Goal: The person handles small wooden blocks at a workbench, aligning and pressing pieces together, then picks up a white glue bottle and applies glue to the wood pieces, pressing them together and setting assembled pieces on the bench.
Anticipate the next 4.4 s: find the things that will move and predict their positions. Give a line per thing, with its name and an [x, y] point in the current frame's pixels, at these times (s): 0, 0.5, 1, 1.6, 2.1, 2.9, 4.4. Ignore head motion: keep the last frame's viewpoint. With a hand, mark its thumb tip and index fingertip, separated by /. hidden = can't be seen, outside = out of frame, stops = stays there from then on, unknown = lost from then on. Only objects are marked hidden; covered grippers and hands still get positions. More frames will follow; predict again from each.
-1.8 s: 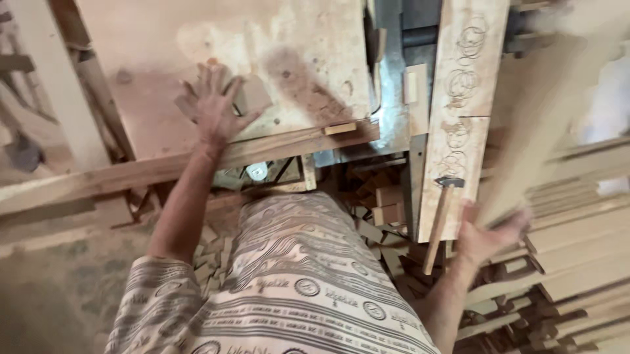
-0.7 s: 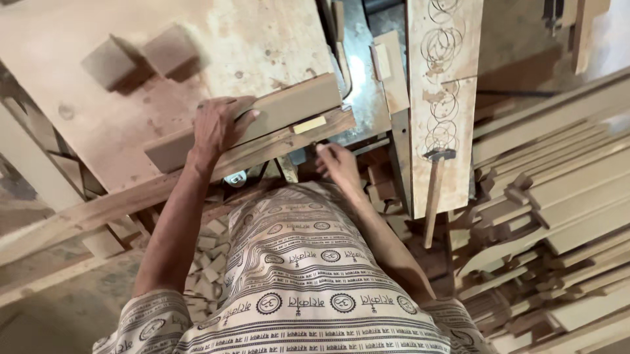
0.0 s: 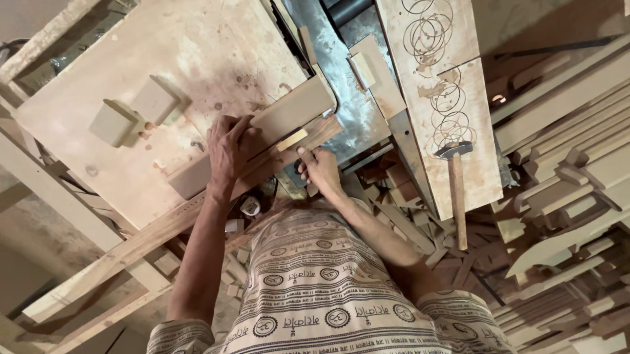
long rounded wooden plank: [256, 135] [254, 135] [237, 114] [232, 115] [263, 136] [285, 119] [244, 103]
sliding plywood saw table with fence: [167, 110] [166, 110] [146, 85] [139, 80] [170, 109] [172, 101] [130, 82]
left hand: [252, 129]/[249, 116] [249, 129]/[247, 116] [235, 104]/[232, 94] [230, 95]/[231, 84] [267, 133]/[260, 113] [283, 119]/[280, 100] [272, 78]/[262, 58]
right hand: [299, 147]/[301, 164] [300, 148]/[302, 163] [286, 126]/[290, 150] [282, 118]/[285, 139] [303, 150]/[305, 167] [301, 152]/[304, 170] [286, 115]/[291, 138]

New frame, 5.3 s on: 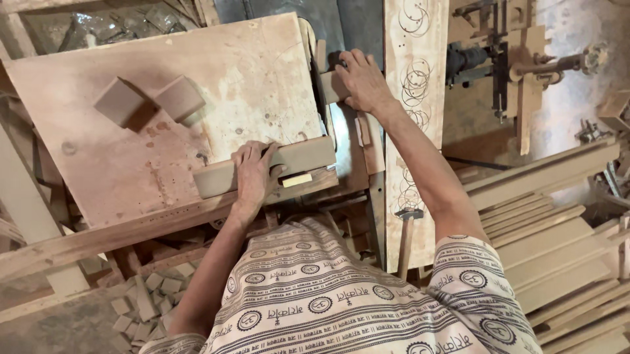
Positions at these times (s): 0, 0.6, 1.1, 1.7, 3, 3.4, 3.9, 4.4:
long rounded wooden plank: [266, 166] [243, 168] stops
small rounded wooden block: [180, 99] [180, 99] [193, 141] [208, 190] [205, 185] [210, 193] [220, 222] [225, 220]
small rounded wooden block: [335, 86] [390, 136] [290, 181] [240, 176] [239, 178] [237, 181] [253, 204] [252, 205]
left hand: [284, 170]/[275, 147] [244, 147]/[235, 137] unknown
right hand: [348, 100]/[338, 66] [379, 160]/[392, 110] [277, 201]/[298, 161] [239, 192]/[234, 155] [243, 185]/[246, 164] [239, 210]/[238, 164] [257, 221]/[252, 186] [250, 230]/[253, 187]

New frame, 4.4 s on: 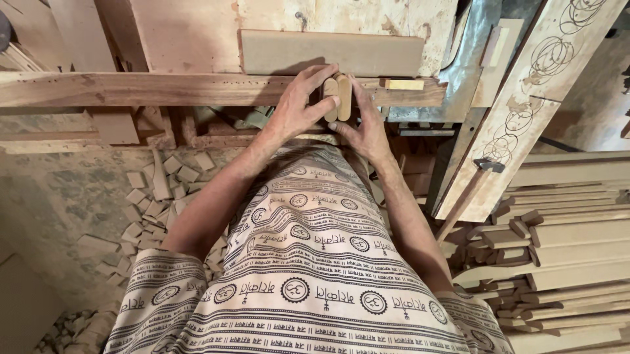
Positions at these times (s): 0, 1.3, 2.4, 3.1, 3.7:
small rounded wooden block: outside outside outside [296, 26] [337, 104]
small rounded wooden block: [331, 99] [302, 59] outside [225, 65] [308, 103]
small rounded wooden block: [344, 97] [336, 52] outside outside [336, 15]
left hand: [335, 104]/[332, 66] [312, 90]/[301, 32] [209, 22]/outside [278, 96]/[248, 47] [319, 125]/[320, 79]
right hand: [328, 128]/[351, 77] [330, 83]/[343, 25] [323, 18]/outside unknown

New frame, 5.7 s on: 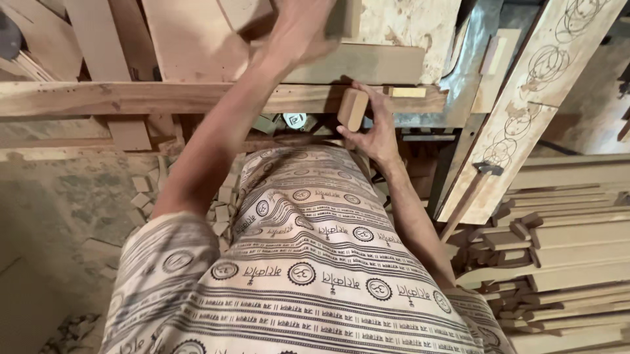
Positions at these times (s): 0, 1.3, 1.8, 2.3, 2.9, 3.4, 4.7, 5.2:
small rounded wooden block: [352, 109] [350, 107] [351, 107] [328, 12] [338, 6] stops
small rounded wooden block: hidden [335, 110] [337, 110] [258, 2] outside outside stops
right hand: [339, 131]/[359, 84] [342, 117]/[349, 83] [341, 123]/[349, 83] [315, 42]/outside [559, 129]/[587, 126] [497, 120]/[500, 121] outside unknown

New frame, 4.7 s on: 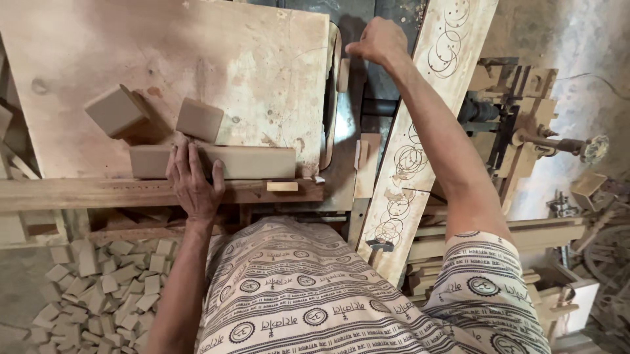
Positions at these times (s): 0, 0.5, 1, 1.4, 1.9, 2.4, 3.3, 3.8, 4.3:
long rounded wooden plank: [214, 162] [214, 162] [214, 162] [214, 162] [222, 160] [98, 59] [21, 84] stops
small rounded wooden block: [200, 120] [200, 120] [200, 120] [200, 120] [200, 120] [200, 120] [200, 120] [200, 120] [183, 111]
small rounded wooden block: [136, 120] hidden hidden hidden hidden hidden hidden hidden [171, 100]
small rounded wooden block: [115, 111] [115, 111] [115, 111] [115, 111] [115, 111] [115, 111] [123, 109] [144, 102] [147, 108]
left hand: [217, 161]/[192, 143] [216, 163]/[192, 146] [214, 162]/[190, 144] [220, 175]/[198, 134] [217, 151]/[208, 143] [86, 94]/[83, 81] [144, 106]/[113, 66] [154, 123]/[130, 72] [172, 128]/[143, 78]

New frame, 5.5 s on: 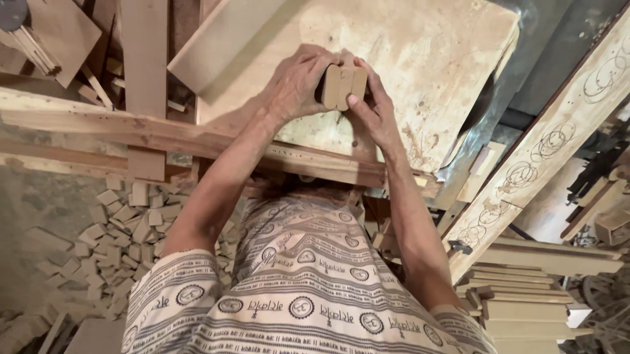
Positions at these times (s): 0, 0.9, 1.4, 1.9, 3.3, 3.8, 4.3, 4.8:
small rounded wooden block: [345, 88] [344, 85] [334, 80] hidden hidden hidden hidden hidden
small rounded wooden block: [331, 87] [330, 83] [322, 78] hidden [287, 51] stops
white paper sheet: hidden hidden hidden hidden [242, 140] [308, 215] [307, 200] [250, 161]
small white paper scrap: hidden hidden hidden hidden hidden [340, 202] [341, 191] [415, 199]
left hand: [337, 106]/[338, 60] [339, 109]/[340, 52] [331, 100]/[331, 59] [304, 103]/[291, 77] [271, 165]/[272, 154] [323, 201]/[325, 192] [330, 187]/[335, 183] [320, 168]/[325, 162]
right hand: [349, 100]/[358, 62] [348, 94]/[357, 60] [346, 91]/[362, 53] [375, 130]/[378, 124] [306, 248]/[301, 234] [340, 212]/[345, 202] [347, 193]/[346, 187] [414, 197]/[417, 193]

